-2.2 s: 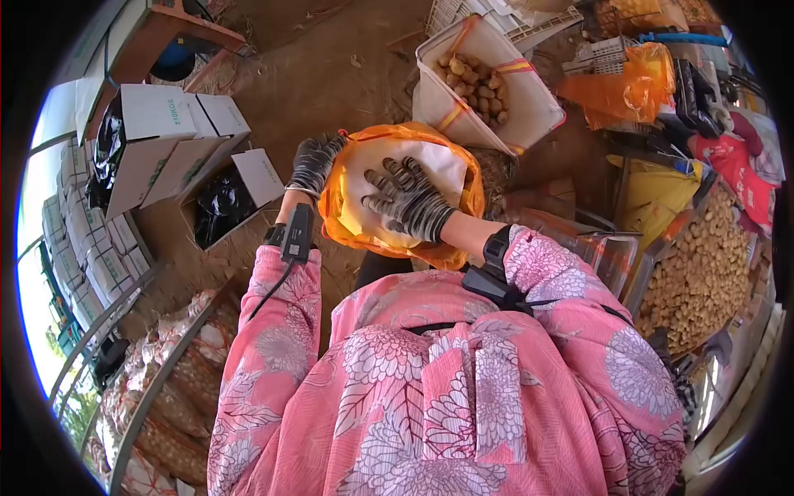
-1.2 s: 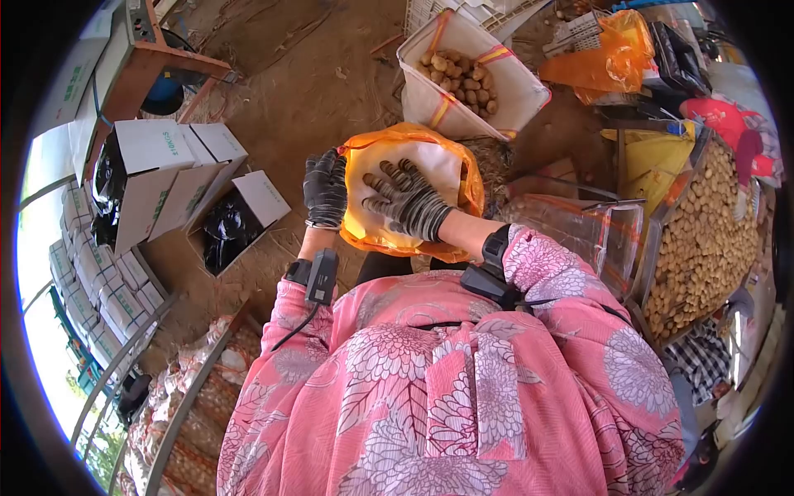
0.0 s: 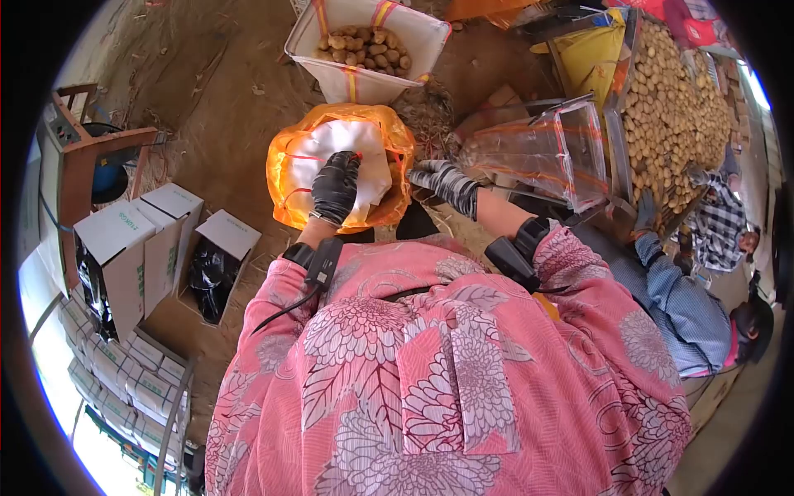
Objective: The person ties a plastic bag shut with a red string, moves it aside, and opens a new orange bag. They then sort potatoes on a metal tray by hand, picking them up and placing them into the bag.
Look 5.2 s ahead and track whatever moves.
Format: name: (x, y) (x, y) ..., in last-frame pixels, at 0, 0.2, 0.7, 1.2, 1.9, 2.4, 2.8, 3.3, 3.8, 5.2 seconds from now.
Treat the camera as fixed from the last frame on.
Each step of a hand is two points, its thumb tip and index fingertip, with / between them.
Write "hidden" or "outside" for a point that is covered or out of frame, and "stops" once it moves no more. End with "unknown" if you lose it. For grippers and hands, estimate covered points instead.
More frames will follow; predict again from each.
orange bag filled with potatoes: (340, 169) (341, 165) (325, 174) (322, 173) (324, 177) stops
red string: (357, 156) (359, 156) (324, 157) (326, 162) (337, 158) (343, 152) (354, 148) (361, 141) (349, 151) (356, 152)
left hand: (356, 163)/(353, 158) (356, 162)/(354, 157) (324, 164)/(333, 160) (323, 165)/(335, 171) (328, 167)/(335, 166) (328, 163)/(336, 160) (338, 160)/(344, 154) (335, 158)/(342, 157) (332, 160)/(341, 163) (328, 164)/(337, 165)
right hand: (405, 174)/(409, 177) (397, 179)/(398, 181) (354, 155)/(358, 150) (333, 162)/(329, 151) (345, 154)/(344, 155) (347, 152)/(348, 144) (361, 152)/(361, 146) (385, 136)/(389, 139) (367, 131)/(353, 103) (384, 151)/(390, 151)

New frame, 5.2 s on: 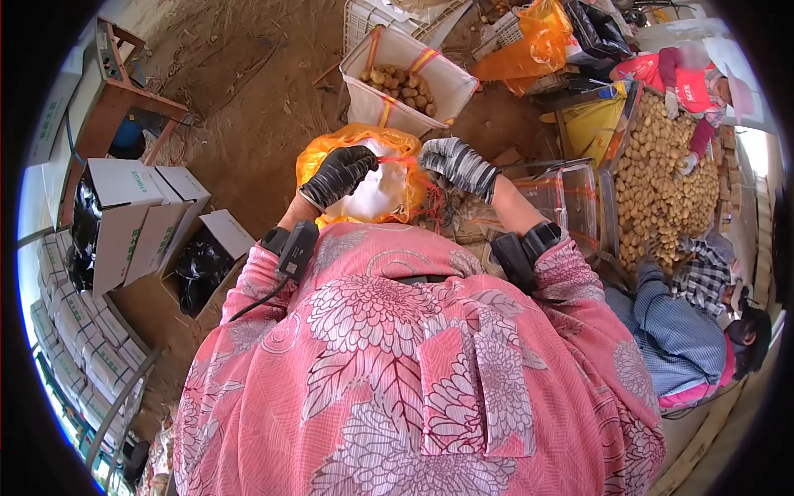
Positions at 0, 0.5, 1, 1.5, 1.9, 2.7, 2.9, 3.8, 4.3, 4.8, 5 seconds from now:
orange bag filled with potatoes: (366, 176) (370, 179) (355, 188) (362, 178) (360, 179) (364, 181) (364, 183) (358, 183) stops
red string: (395, 160) (379, 151) (334, 137) (335, 127) (349, 132) (344, 131) (348, 133) (343, 129) stops
left hand: (369, 165)/(375, 168) (347, 139)/(339, 146) (317, 148)/(312, 146) (331, 124)/(333, 117) (352, 141)/(355, 138) (348, 138)/(346, 133) (351, 141)/(349, 136) (342, 136)/(345, 133) (338, 141)/(345, 134) (332, 138)/(338, 131) (338, 142)/(340, 132)
right hand: (419, 164)/(423, 166) (406, 156)/(408, 155) (332, 160)/(328, 155) (347, 133)/(352, 140) (368, 124)/(365, 122) (354, 137)/(354, 127) (357, 135)/(356, 128) (351, 131)/(349, 132) stops

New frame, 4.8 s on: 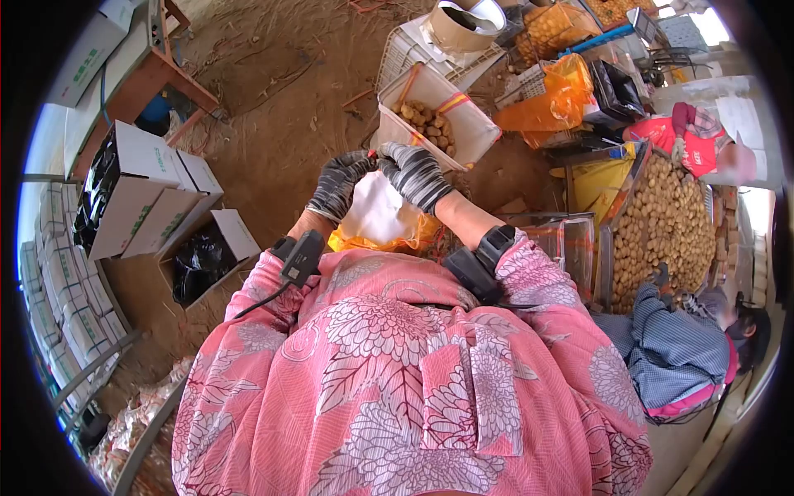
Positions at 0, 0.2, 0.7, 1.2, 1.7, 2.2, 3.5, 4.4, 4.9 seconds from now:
orange bag filled with potatoes: (382, 213) (382, 211) (384, 212) (385, 215) (384, 211) (383, 204) (389, 197) (387, 197) (394, 193)
red string: (372, 154) (374, 155) (376, 160) (375, 157) (376, 159) (380, 156) hidden (401, 190) (396, 190)
left hand: (367, 162)/(373, 156) (372, 166)/(374, 157) (374, 168)/(375, 161) (373, 162)/(374, 166) (372, 161)/(378, 158) (366, 175)/(371, 164) (393, 182)/(398, 175) (402, 174)/(402, 193) (398, 177)/(391, 192)
right hand: (383, 160)/(384, 157) (380, 158)/(381, 158) (382, 164)/(383, 160) (382, 166)/(384, 161) (384, 156)/(385, 157) (393, 137)/(394, 140) (403, 201)/(411, 202) (414, 188)/(418, 182) (383, 218)/(381, 227)

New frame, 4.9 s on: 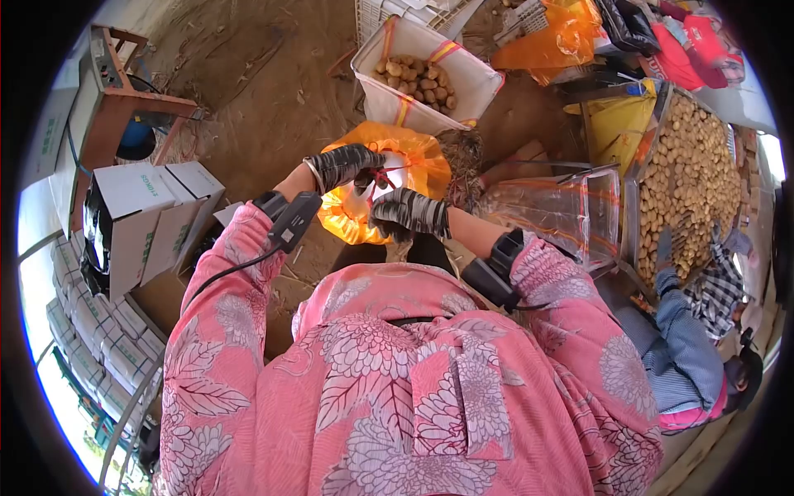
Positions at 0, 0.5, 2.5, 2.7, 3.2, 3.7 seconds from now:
orange bag filled with potatoes: (383, 181) (380, 184) (374, 176) (376, 166) stops
red string: (385, 177) (395, 176) (373, 193) (377, 189) (372, 190) (375, 184)
left hand: (384, 163)/(380, 180) (384, 200)/(398, 184) (341, 178)/(340, 186) (355, 176)/(356, 185) (341, 188)/(341, 190) (343, 165)/(350, 167)
right hand: (375, 211)/(375, 221) (414, 186)/(413, 184) (387, 181)/(382, 179) (389, 181)/(378, 184) (393, 179)/(386, 186) (396, 189)/(385, 177)

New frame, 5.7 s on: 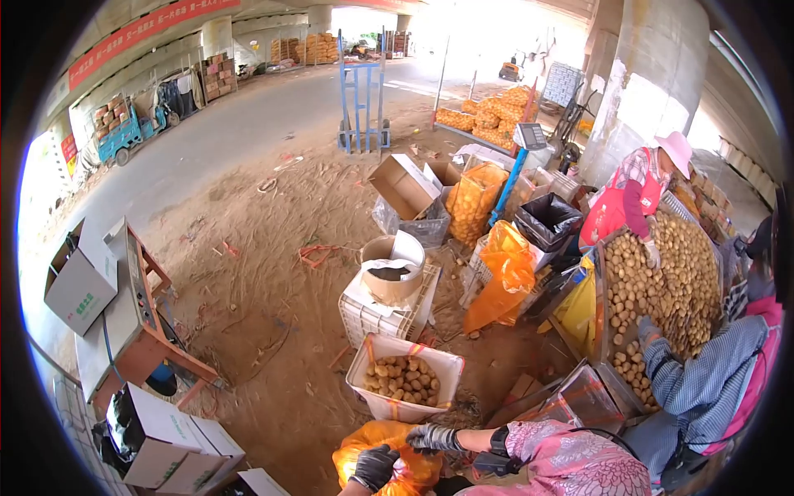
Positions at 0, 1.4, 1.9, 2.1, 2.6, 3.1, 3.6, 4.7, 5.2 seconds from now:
orange bag filled with potatoes: (386, 456) (373, 467) (379, 465) (381, 463) (406, 466) (417, 469) (427, 479) outside outside
red string: hidden (383, 458) (385, 457) (392, 473) (392, 473) (392, 473) (392, 473) hidden hidden
left hand: (397, 459)/(398, 455) (383, 468)/(381, 466) (392, 484)/(391, 478) (376, 488)/(372, 474) (396, 487)/(377, 467) (394, 492)/(372, 475) outside/(391, 488) unknown
right hand: (409, 443)/(406, 445) (385, 452)/(377, 446) (384, 423)/(379, 418) (420, 427)/(411, 412) (495, 446)/(488, 437) (540, 420)/(533, 412) (554, 411)/(549, 403) (529, 407)/(521, 403) (579, 361)/(575, 355)

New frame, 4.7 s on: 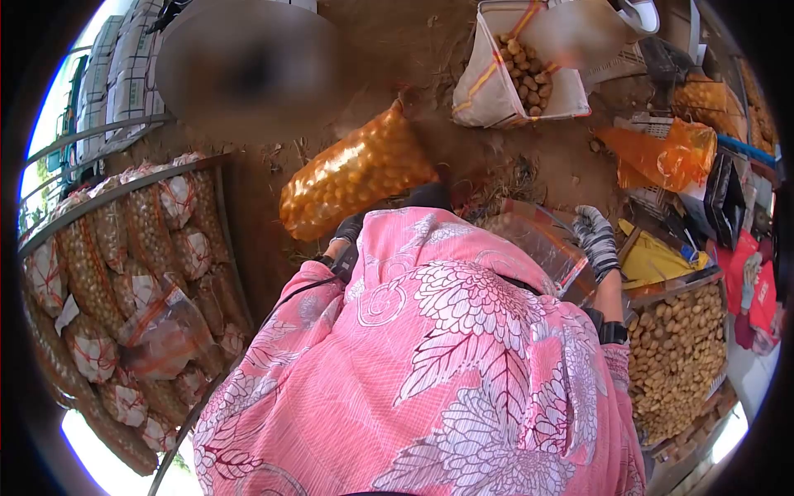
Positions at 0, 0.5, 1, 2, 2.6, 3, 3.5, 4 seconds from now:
right hand: (574, 222)/(575, 210) (635, 271)/(640, 264) (628, 324)/(625, 331) (632, 315)/(628, 318) (677, 321)/(678, 325) (676, 315)/(674, 322) (675, 309)/(671, 320) (705, 297)/(706, 299)

